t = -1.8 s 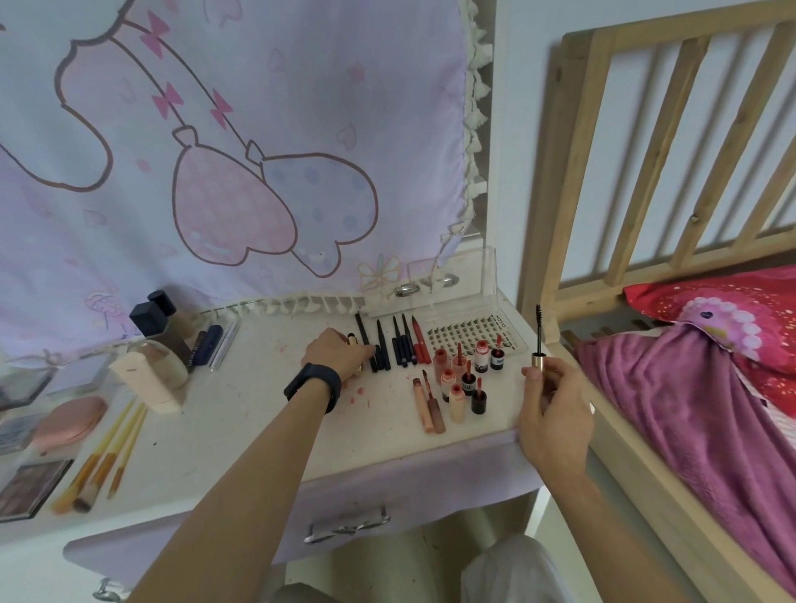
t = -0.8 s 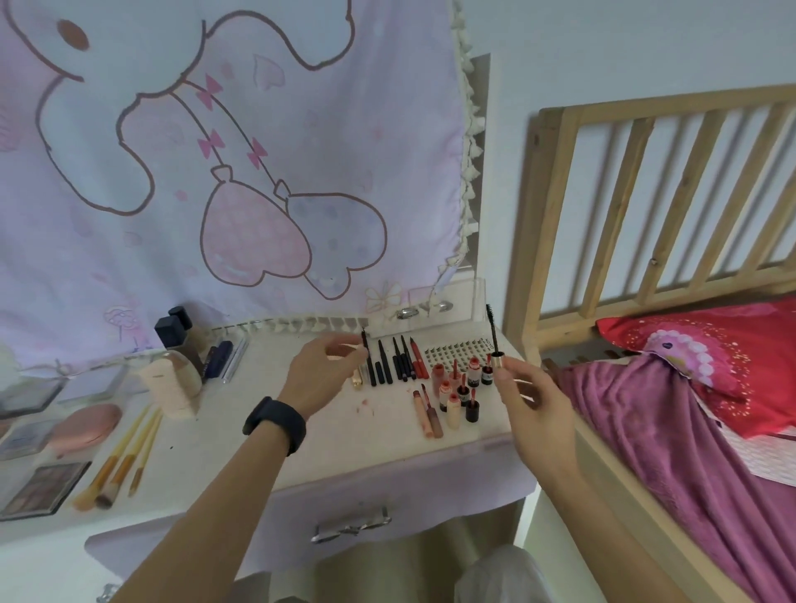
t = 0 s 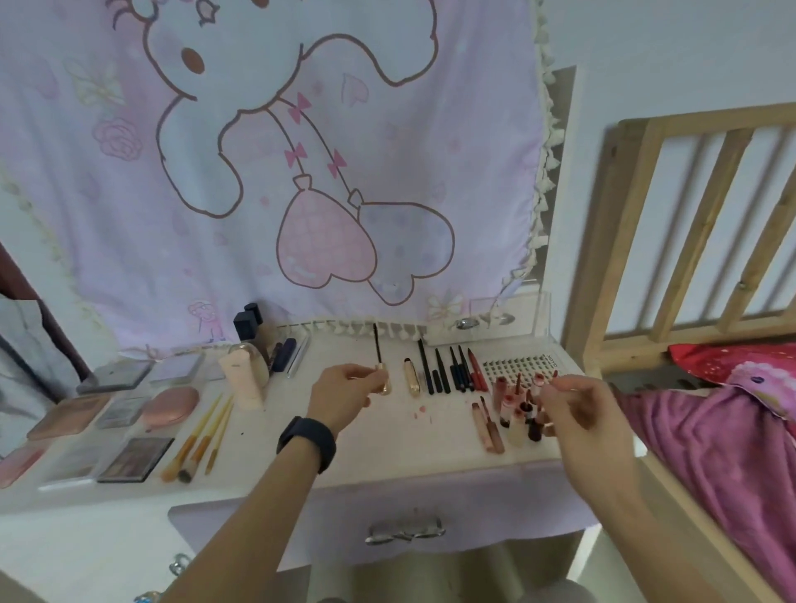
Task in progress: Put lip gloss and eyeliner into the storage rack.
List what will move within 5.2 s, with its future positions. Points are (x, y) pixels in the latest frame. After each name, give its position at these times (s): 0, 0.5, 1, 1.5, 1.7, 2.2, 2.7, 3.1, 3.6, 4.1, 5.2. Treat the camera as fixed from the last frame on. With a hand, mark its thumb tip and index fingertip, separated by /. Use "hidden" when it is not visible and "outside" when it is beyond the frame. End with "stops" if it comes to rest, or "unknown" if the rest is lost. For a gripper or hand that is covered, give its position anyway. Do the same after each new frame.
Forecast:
gold-handled mascara wand: (381, 366) (397, 371) (403, 375) stops
silver mascara tube: (294, 364) (294, 364) (294, 364) (294, 364) (294, 364) (294, 364) (294, 364) (303, 375) (316, 391) (331, 409) (384, 452)
silver-handled mascara wand: (303, 343) (303, 343) (303, 343) (303, 343) (303, 343) (303, 343) (303, 343) (303, 343) (331, 364) (364, 389) (431, 448)
left hand: (385, 367)/(380, 374) (404, 369)/(393, 388) (409, 372)/(397, 384) (412, 370)/(401, 382) (412, 371)/(399, 382) (389, 374)/(382, 373) (334, 403)/(328, 392) (332, 376)/(323, 365) (303, 374)/(299, 362) (335, 407)/(341, 395) (405, 448)/(408, 447)
right hand: (544, 388)/(553, 384) (578, 429)/(575, 416) (577, 429)/(576, 417) (578, 429)/(568, 420) (577, 430)/(566, 420) (580, 431)/(571, 415) (362, 465)/(359, 449) (358, 466)/(356, 448) (356, 466)/(355, 450) (357, 437)/(368, 419) (441, 442)/(443, 462)

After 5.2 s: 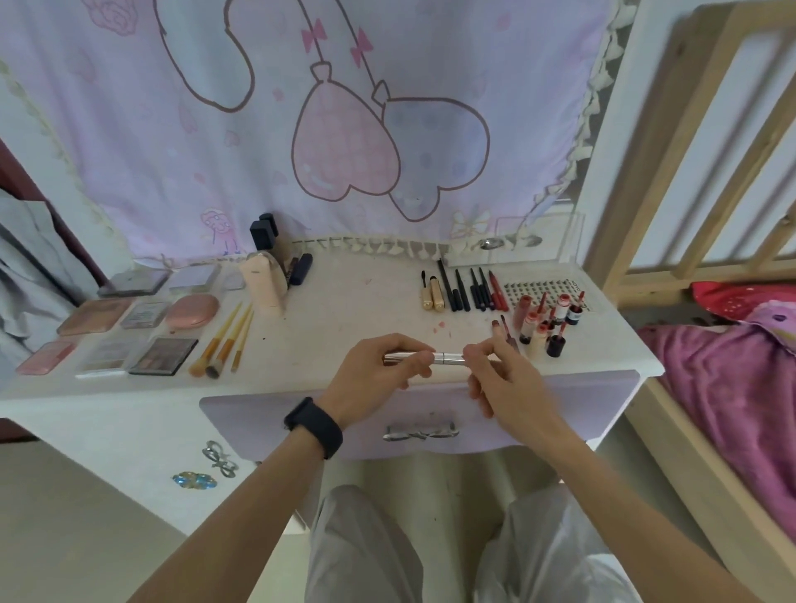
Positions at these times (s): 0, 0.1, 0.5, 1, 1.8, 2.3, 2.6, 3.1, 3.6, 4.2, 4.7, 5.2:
silver mascara tube: (408, 357) (405, 359) (403, 363) (402, 361) (405, 369) (395, 366) (388, 366) (387, 333) (402, 288) (421, 290) stops
silver-handled mascara wand: (453, 358) (456, 359) (456, 362) (458, 362) (464, 363) (464, 355) (468, 356) (486, 335) (576, 276) (630, 314) (620, 318) (565, 292)
left hand: (430, 352)/(433, 353) (428, 353)/(430, 352) (425, 353)/(430, 355) (418, 352)/(424, 355) (409, 365)/(418, 358) (398, 362)/(407, 359) (395, 361)/(403, 362) (395, 334)/(400, 326) (410, 283)/(401, 287) (421, 286)/(414, 296) (422, 289)/(414, 301) (467, 279)/(469, 276)
right hand: (466, 348)/(466, 368) (463, 360)/(466, 356) (462, 369)/(458, 353) (450, 360)/(454, 338) (477, 357)/(462, 355) (479, 355)/(462, 345) (482, 356)/(468, 345) (502, 338)/(490, 333) (585, 297)/(573, 286) (622, 327)/(627, 318) (613, 330)/(617, 322) (573, 312)/(574, 301)

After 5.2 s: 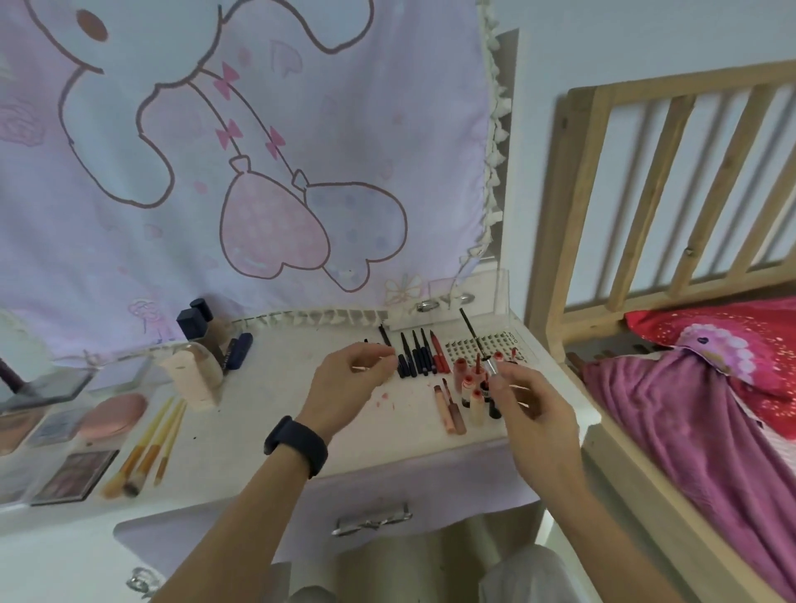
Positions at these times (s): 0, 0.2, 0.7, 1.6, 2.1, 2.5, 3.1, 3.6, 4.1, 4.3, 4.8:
silver-handled mascara wand: (488, 359) (433, 367) (338, 368) (352, 366) stops
dark purple bottle with white nozzle: (235, 359) (235, 359) (235, 359) (235, 359) (235, 359) (235, 359) (235, 359) (235, 359) (254, 367) (262, 370) (283, 378)
navy bottle cap: (244, 341) (244, 341) (244, 341) (244, 341) (244, 341) (244, 341) (244, 341) (244, 341) (241, 340) (240, 339) (294, 363)
left hand: (392, 356)/(395, 352) (417, 379)/(425, 373) (339, 373)/(344, 377) (358, 358)/(349, 380) (355, 362)/(350, 377) (355, 361)/(350, 378) (330, 370)/(328, 382) (285, 406)/(286, 390) (276, 352)/(268, 339) (253, 358)/(248, 350) (283, 379)/(283, 360)
right hand: (496, 379)/(494, 369) (445, 388)/(450, 379) (407, 416)/(415, 409) (534, 408)/(546, 389) (535, 407)/(547, 387) (536, 407)/(546, 388) (535, 405)/(544, 386) (340, 438)/(336, 416) (314, 445)/(313, 423) (314, 447)/(313, 424) (316, 440)/(313, 415)

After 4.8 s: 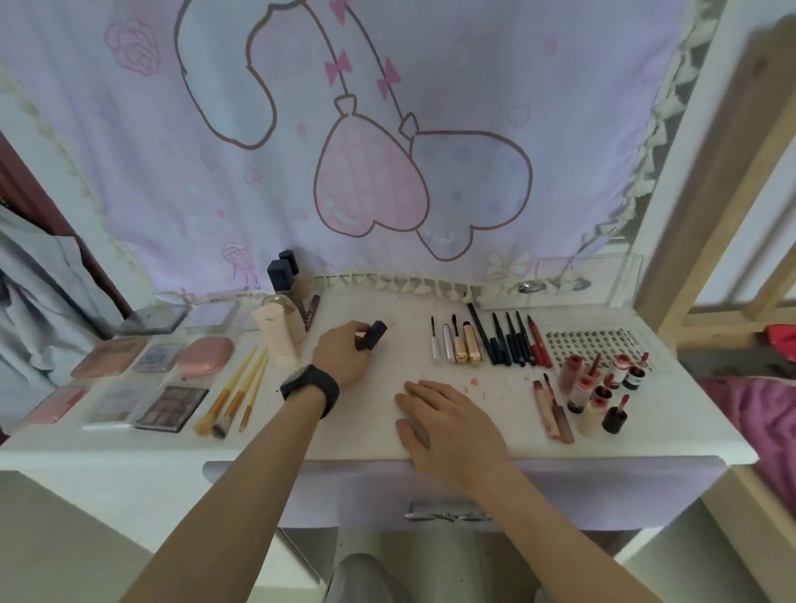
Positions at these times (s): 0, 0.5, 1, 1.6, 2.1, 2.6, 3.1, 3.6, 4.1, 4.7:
dark purple bottle with white nozzle: (364, 343) (379, 400) (386, 406) (375, 373) (373, 379) (443, 374) (458, 364) (509, 349) (676, 406) (668, 399)
navy bottle cap: (377, 329) (416, 402) (431, 409) (441, 377) (488, 410) (680, 423) (632, 395) stops
left hand: (366, 345)/(366, 324) (395, 396)/(400, 379) (387, 377)/(387, 415) (375, 368)/(385, 367) (378, 375)/(377, 375) (444, 364)/(441, 361) (458, 354)/(456, 352) (508, 345)/(510, 340) (658, 431)/(677, 378) (441, 386)/(424, 355)
right hand: (401, 418)/(397, 389) (422, 392)/(420, 401) (445, 386)/(448, 421) (448, 370)/(442, 378) (496, 421)/(487, 400) (691, 427)/(678, 411) (647, 404)/(637, 383) (647, 404)/(639, 382) (661, 424)/(666, 424) (676, 404)/(664, 386)

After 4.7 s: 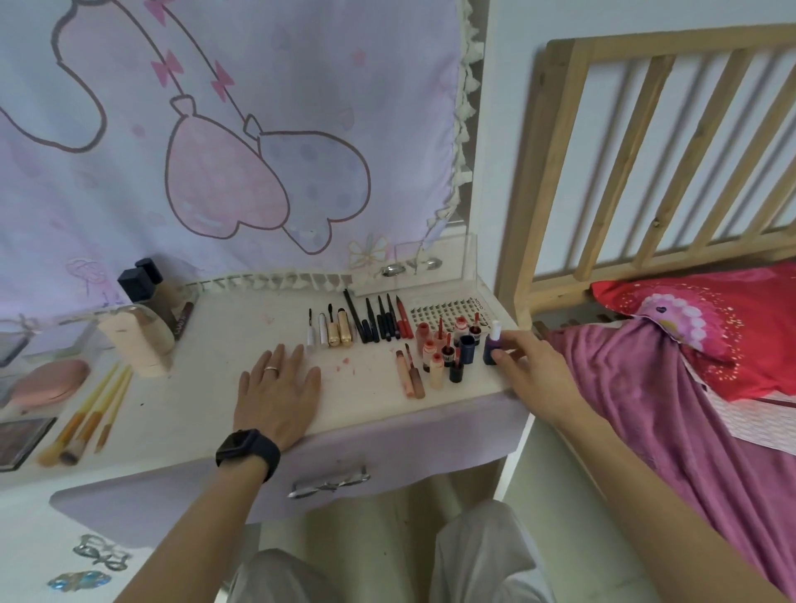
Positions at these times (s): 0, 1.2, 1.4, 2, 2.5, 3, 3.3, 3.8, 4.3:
reddish-brown lip gloss tube: (185, 316) (185, 316) (185, 316) (185, 316) (211, 309) (239, 303) (269, 349) (315, 401) (321, 429)
white-handled lip gloss wand: hidden hidden hidden hidden hidden hidden (302, 335) (337, 403) (343, 425)
left hand: (313, 369)/(298, 345) (313, 372)/(301, 348) (312, 374)/(301, 349) (223, 335)/(219, 320) (207, 313)/(205, 314) (208, 317)/(213, 322) (227, 358)/(229, 352) (291, 407)/(296, 391) (311, 421)/(327, 439)
right hand: (498, 350)/(491, 338) (500, 367)/(504, 349) (417, 419)/(414, 407) (287, 411)/(288, 397) (288, 410)/(289, 397) (287, 409)/(288, 396) (307, 354)/(318, 367) (339, 379)/(347, 415) (339, 405)/(363, 437)

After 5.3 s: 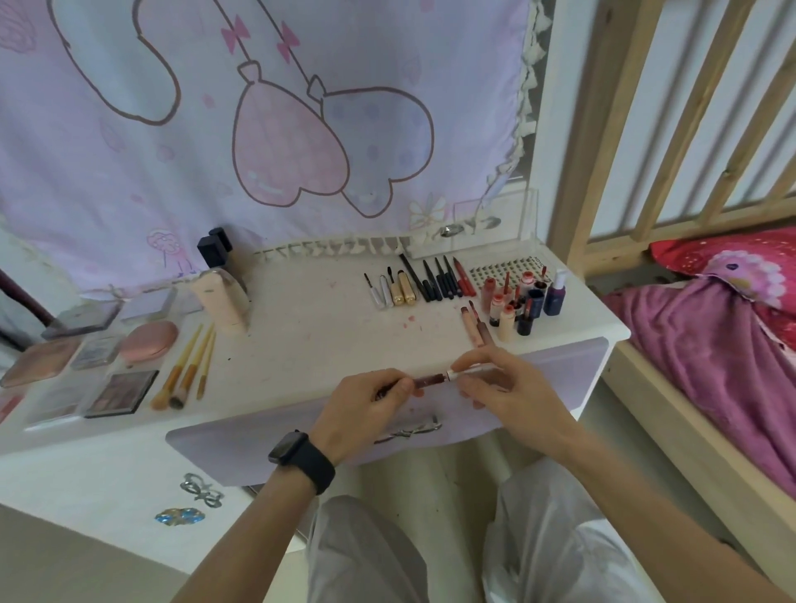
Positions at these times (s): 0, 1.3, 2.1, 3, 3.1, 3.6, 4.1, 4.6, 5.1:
reddish-brown lip gloss tube: (417, 384) (395, 381) (378, 340) (435, 333) (436, 334) (437, 327) stops
white-handled lip gloss wand: (455, 373) (487, 355) (500, 368) (452, 338) stops
left hand: (408, 379)/(419, 393) (384, 371)/(395, 399) (367, 350)/(389, 357) (446, 324)/(424, 326) (442, 331)/(425, 327) (447, 330)/(431, 324) stops
right hand: (458, 377)/(454, 369) (499, 349)/(489, 346) (509, 382)/(502, 376) (446, 368)/(455, 345) (448, 368)/(456, 344) stops

